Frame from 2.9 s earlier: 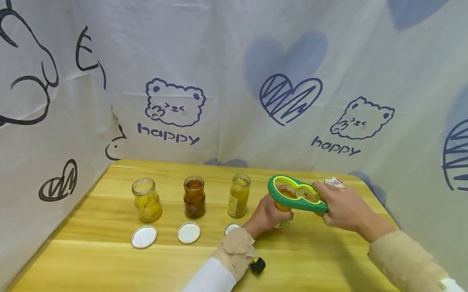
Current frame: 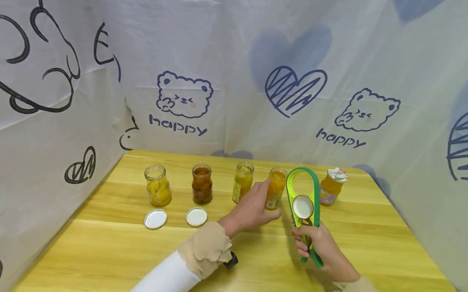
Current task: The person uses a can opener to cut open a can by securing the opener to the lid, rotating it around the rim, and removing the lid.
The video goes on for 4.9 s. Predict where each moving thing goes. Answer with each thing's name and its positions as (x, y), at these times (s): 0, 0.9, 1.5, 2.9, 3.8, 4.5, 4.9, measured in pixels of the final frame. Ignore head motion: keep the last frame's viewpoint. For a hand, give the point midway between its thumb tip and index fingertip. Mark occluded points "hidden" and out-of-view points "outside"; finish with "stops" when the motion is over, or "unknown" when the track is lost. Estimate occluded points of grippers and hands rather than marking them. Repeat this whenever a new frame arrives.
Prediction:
green and yellow jar opener: (305, 211) (309, 212) (310, 212) (334, 204) (339, 204) (355, 201) (358, 202)
small gold lid with white inside: (303, 207) (302, 208) (304, 209) (276, 218) (276, 219) (273, 219) (271, 219)
left hand: (273, 190) (303, 204) (301, 204) (278, 217) (276, 219) (307, 206) (315, 200)
right hand: (288, 224) (289, 227) (289, 226) (309, 208) (313, 208) (327, 204) (331, 204)

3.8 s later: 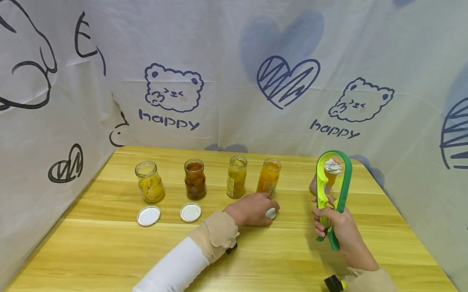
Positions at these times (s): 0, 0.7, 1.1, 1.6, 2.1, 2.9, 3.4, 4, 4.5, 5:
green and yellow jar opener: (332, 196) (348, 193) (351, 194) (360, 193) (365, 188) (340, 173) (328, 175) (323, 177) (321, 177) (319, 178)
orange fruit jar with purple label: (327, 178) (327, 178) (327, 178) (327, 178) (327, 175) (322, 182) (323, 186) (321, 191) stops
white patterned lid: (333, 166) (333, 166) (333, 166) (333, 166) (332, 165) (325, 171) (331, 175) (328, 178) (327, 177) (324, 177)
left hand: (270, 212) (301, 199) (309, 193) (320, 174) (327, 172) (323, 180) (327, 182) (323, 188) stops
right hand: (307, 201) (320, 197) (324, 197) (332, 194) (341, 192) (339, 183) (335, 187) (333, 188) stops

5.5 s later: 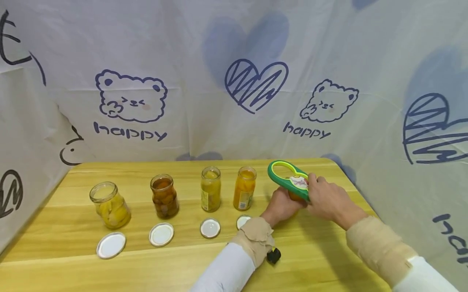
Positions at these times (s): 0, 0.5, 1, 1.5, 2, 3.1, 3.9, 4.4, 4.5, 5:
green and yellow jar opener: (294, 182) (294, 182) (294, 184) (294, 185) (293, 185) (314, 186) (321, 197) (317, 202) stops
orange fruit jar with purple label: (295, 195) (295, 197) (295, 198) (294, 199) (293, 199) (290, 196) (286, 192) stops
white patterned lid: (298, 182) (299, 183) (298, 184) (298, 184) (298, 184) hidden (316, 192) (313, 197) stops
left hand: (299, 191) (299, 190) (300, 191) (300, 193) (301, 193) (294, 191) (289, 187) (288, 183) stops
right hand: (305, 191) (306, 189) (305, 187) (303, 182) (302, 179) (309, 192) (299, 202) (295, 207) stops

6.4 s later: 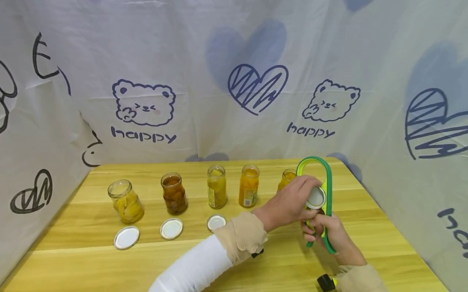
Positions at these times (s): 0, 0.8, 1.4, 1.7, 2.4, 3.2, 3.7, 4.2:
green and yellow jar opener: (319, 200) (319, 202) (327, 200) (335, 199) (334, 200) (331, 203) stops
white patterned lid: (315, 197) (316, 199) (308, 200) (300, 204) (291, 220) (291, 219) (290, 221) (283, 219)
left hand: (314, 194) (313, 196) (309, 198) (304, 205) (293, 221) (292, 220) (292, 222) (267, 212)
right hand: (302, 214) (304, 218) (309, 210) (314, 206) (313, 204) (314, 206) (315, 206) (326, 204)

